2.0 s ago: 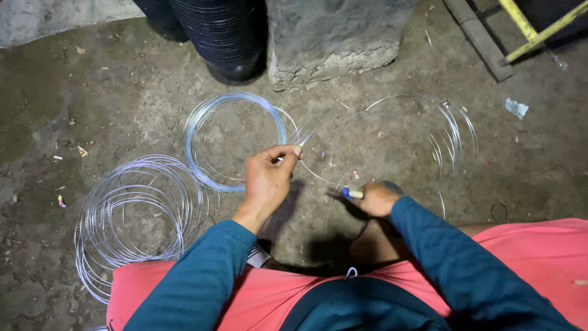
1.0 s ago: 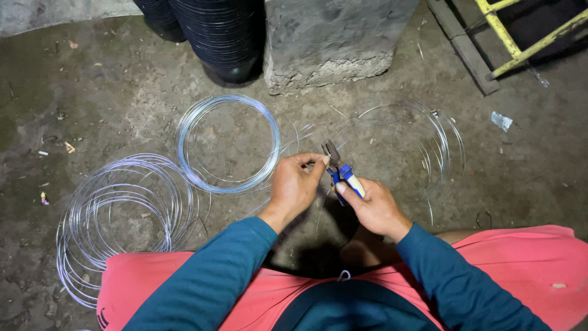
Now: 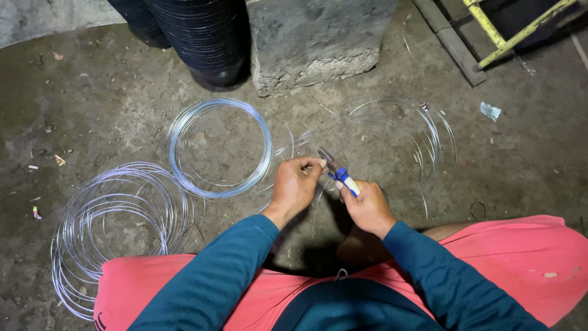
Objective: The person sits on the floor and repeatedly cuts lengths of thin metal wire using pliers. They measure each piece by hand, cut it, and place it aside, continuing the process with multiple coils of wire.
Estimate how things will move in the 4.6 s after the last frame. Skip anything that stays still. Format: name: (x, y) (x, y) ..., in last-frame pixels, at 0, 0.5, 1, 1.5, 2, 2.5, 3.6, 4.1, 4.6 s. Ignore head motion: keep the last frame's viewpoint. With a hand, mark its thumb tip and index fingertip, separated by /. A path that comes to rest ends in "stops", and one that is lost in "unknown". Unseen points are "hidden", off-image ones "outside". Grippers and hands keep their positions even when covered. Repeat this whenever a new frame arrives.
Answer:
blue and white handled pliers: (338, 173) (341, 213) (337, 221) stops
length of thin metal wire: (326, 163) (321, 161) (318, 165) (335, 135) (432, 118) (428, 120) hidden hidden hidden
length of thin metal wire: hidden hidden hidden hidden hidden hidden (337, 128) (369, 111) (305, 125)
left hand: (323, 163)/(323, 165) (318, 162)/(316, 164) (314, 175)/(314, 173) (316, 174)/(318, 173) (270, 148)/(277, 146) (263, 137)/(269, 139) outside unknown
right hand: (339, 187)/(345, 200) (350, 222)/(355, 219) (334, 164)/(324, 167) (328, 157)/(323, 159) (437, 123)/(433, 122) (409, 142)/(408, 139) (375, 138)/(367, 132) (382, 132)/(374, 126) (352, 118)/(342, 101)

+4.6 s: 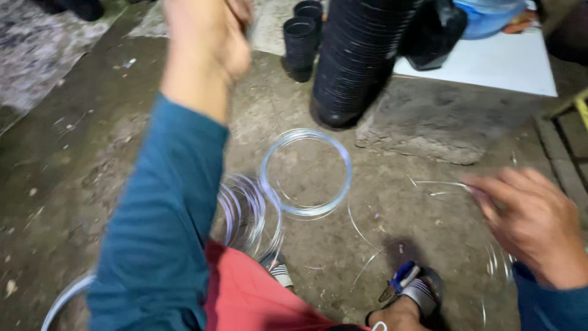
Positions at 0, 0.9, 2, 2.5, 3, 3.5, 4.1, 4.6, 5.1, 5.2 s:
length of thin metal wire: (450, 184) (389, 182) (399, 182) (353, 179) (367, 111) (360, 126) (299, 139) (372, 126) (407, 198) (402, 201)
left hand: outside (377, 167)/(387, 172) (397, 180)/(405, 183) (342, 130)/(351, 136) (308, 96)/(338, 104) (364, 153)/(381, 157) (278, 98)/(289, 94) (342, 122)/(370, 145) (395, 211)/(396, 204) (393, 212)/(392, 197)
right hand: (474, 198)/(471, 181) (403, 222)/(389, 211) (424, 198)/(408, 170) (362, 210)/(347, 205) (370, 129)/(355, 132) (357, 47)/(341, 53) (317, 167)/(300, 165) (374, 141)/(362, 141) (444, 161)/(435, 157) (443, 166)/(435, 162)

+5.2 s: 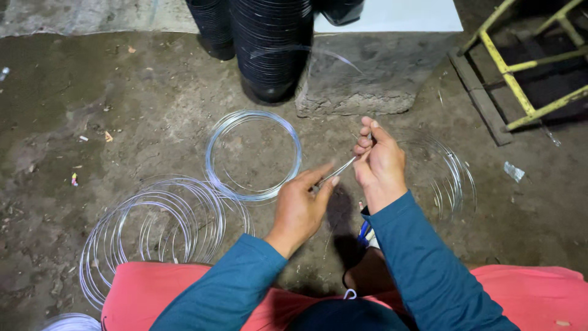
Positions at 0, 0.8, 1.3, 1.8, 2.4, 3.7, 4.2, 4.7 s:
blue and white handled pliers: (366, 234) (366, 234) (366, 234) (366, 234) (366, 234) (366, 234) (362, 242) (354, 243)
length of thin metal wire: (344, 167) (352, 158) (365, 175) (365, 174) (361, 177) (354, 180) (346, 178) (340, 173)
left hand: (335, 184)/(331, 168) (337, 186)/(342, 188) (332, 190)/(331, 203) (333, 189)/(330, 194) (332, 191)/(330, 194) (337, 192)/(337, 193) (333, 186)/(335, 189) (328, 183)/(329, 184)
right hand: (375, 122)/(366, 120) (345, 174)/(335, 176) (402, 152)/(395, 153) (410, 153)/(405, 156) (406, 155)/(404, 159) (334, 217)/(328, 216) (367, 236)/(365, 232) (363, 246)/(363, 243)

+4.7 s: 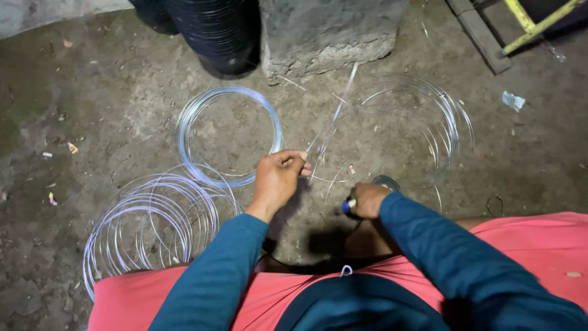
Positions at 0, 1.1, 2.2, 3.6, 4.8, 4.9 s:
blue and white handled pliers: (348, 206) (330, 173) (337, 173) (348, 203) stops
length of thin metal wire: (314, 143) (321, 145) (334, 147) (342, 161) (446, 110) hidden
left hand: (303, 157)/(306, 157) (307, 159)/(310, 161) (321, 166)/(323, 168) (333, 186)/(337, 188) (269, 137)/(273, 139) (264, 133)/(268, 133)
right hand: (357, 207)/(358, 204) (339, 191)/(332, 191) (333, 188)/(339, 198) (342, 167)/(337, 168) (382, 184)/(392, 177) (331, 225)/(328, 222)

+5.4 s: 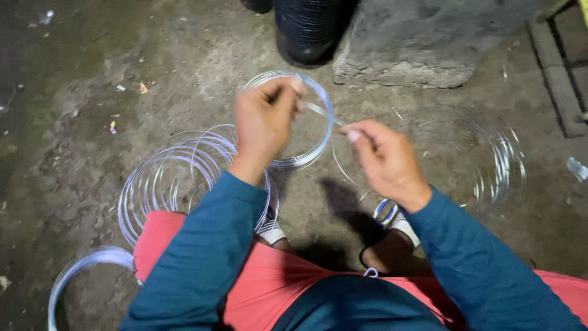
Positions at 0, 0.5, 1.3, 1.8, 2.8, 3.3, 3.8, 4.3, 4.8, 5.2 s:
length of thin metal wire: (322, 112) (409, 99) (328, 143) (299, 108) (340, 104) (317, 126) (318, 73) (362, 90) (285, 77) (290, 90)
left hand: (294, 80)/(303, 84) (111, 43)/(116, 45) (275, 76)/(282, 79) (285, 90)/(293, 94) (337, 112)/(348, 108) (305, 90)/(318, 89) (253, 55)/(279, 51) (352, 121)/(362, 111) (283, 68)/(299, 69) (280, 51)/(294, 51)
right hand: (354, 136)/(346, 132) (416, 128)/(406, 127) (343, 173)/(338, 170) (329, 172)/(342, 149) (360, 116)/(347, 88) (326, 149)/(313, 132) (327, 108)/(313, 113) (376, 8)/(357, 8) (317, 69)/(300, 61) (294, 119)/(287, 123)

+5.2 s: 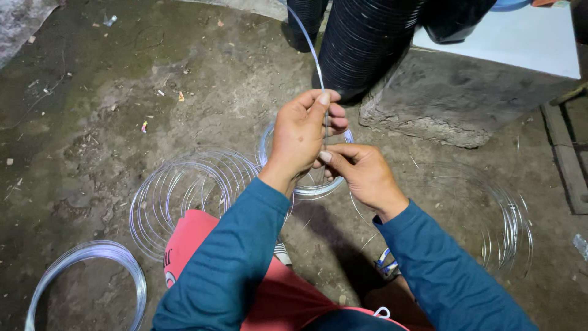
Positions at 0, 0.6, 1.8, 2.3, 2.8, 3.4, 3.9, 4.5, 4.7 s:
length of thin metal wire: (326, 129) (361, 126) (402, 182) (396, 182) (404, 179) (415, 178) (413, 182) (396, 183) (388, 186)
left hand: (325, 95)/(336, 97) (342, 108)/(359, 117) (378, 195)/(378, 199) (368, 186)/(364, 183) (368, 184)/(365, 183) (389, 189)/(389, 176) (383, 189)/(379, 188) (384, 188)/(381, 187) (376, 182)/(371, 187)
right hand: (325, 155)/(316, 157) (356, 150)/(346, 149) (387, 190)/(377, 188) (456, 173)/(448, 174) (474, 170)/(465, 173) (474, 173)/(465, 176) (474, 173)/(465, 175) (404, 182)/(396, 181) (419, 179)/(411, 180)

